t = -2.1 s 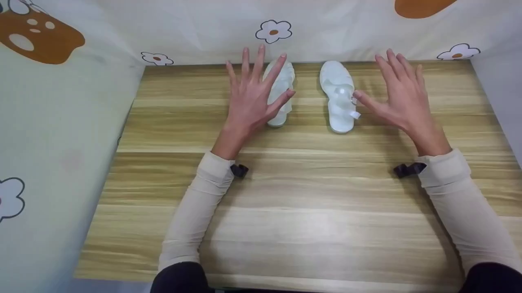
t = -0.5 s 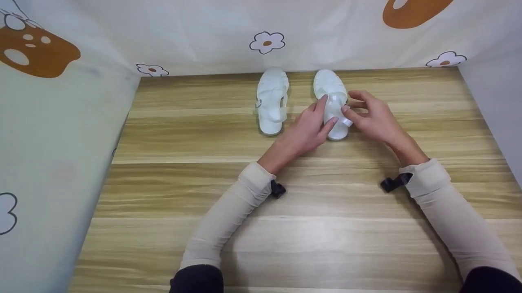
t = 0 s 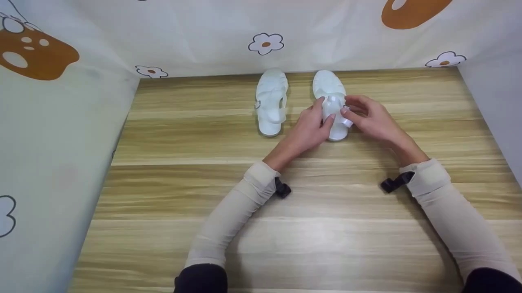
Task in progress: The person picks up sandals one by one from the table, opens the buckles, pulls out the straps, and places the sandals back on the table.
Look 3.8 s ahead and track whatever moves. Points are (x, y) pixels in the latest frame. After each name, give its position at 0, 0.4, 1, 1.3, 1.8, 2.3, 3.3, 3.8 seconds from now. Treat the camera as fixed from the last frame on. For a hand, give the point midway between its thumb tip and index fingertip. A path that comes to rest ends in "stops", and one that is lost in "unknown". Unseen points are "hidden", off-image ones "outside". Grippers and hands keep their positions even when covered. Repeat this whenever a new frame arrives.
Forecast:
white sandal: (332, 106) (332, 106) (328, 108) (325, 111) (323, 126) (321, 141) (320, 144) (320, 145)
left hand: (326, 108) (326, 111) (323, 115) (320, 118) (317, 133) (316, 148) (334, 157) (331, 156)
right hand: (339, 107) (338, 109) (332, 116) (330, 122) (330, 138) (329, 154) (334, 160) (340, 159)

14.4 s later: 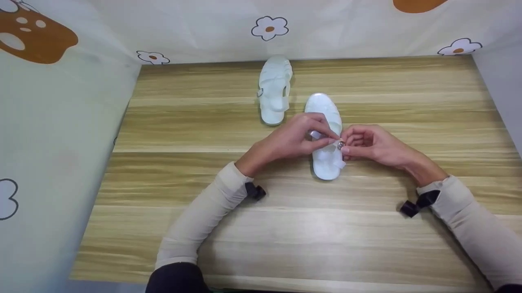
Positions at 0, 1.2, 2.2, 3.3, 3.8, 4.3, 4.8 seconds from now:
white sandal: (325, 136) (326, 136) (332, 115) (345, 91) stops
left hand: (332, 143) (316, 137) (322, 125) (338, 97) (341, 95) (339, 92) (340, 81)
right hand: (340, 152) (339, 140) (342, 121) (354, 95) (356, 95) (359, 90) (356, 70)

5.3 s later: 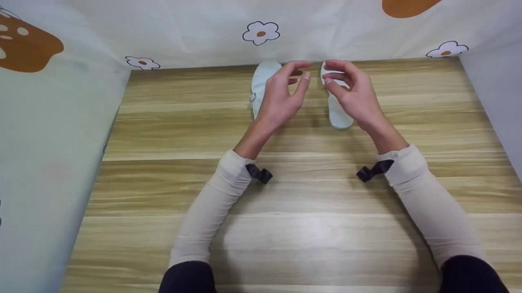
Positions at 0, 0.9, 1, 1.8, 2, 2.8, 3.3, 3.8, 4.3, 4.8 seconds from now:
white sandal: (263, 94) (263, 94) (263, 94) (266, 95) (267, 95) (274, 95) (280, 100) (282, 115) (288, 127) (287, 134)
left hand: (307, 72) (254, 82) (250, 85) (252, 94) (252, 93) (261, 96) (268, 100) (270, 117) (275, 130) (275, 137)
right hand: (322, 74) (277, 95) (276, 95) (271, 98) (271, 99) (277, 104) (286, 113) (290, 126) (297, 139) (297, 144)

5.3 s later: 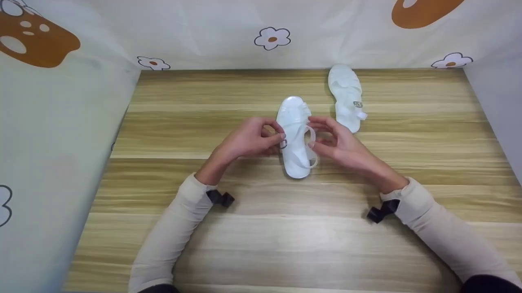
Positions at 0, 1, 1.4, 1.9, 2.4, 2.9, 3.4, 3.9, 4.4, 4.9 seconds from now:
left hand: (281, 141) (278, 147) (277, 151) (280, 150) (278, 151) (280, 151) (280, 151) (280, 151) (283, 151) (285, 151)
right hand: (306, 134) (285, 150) stops

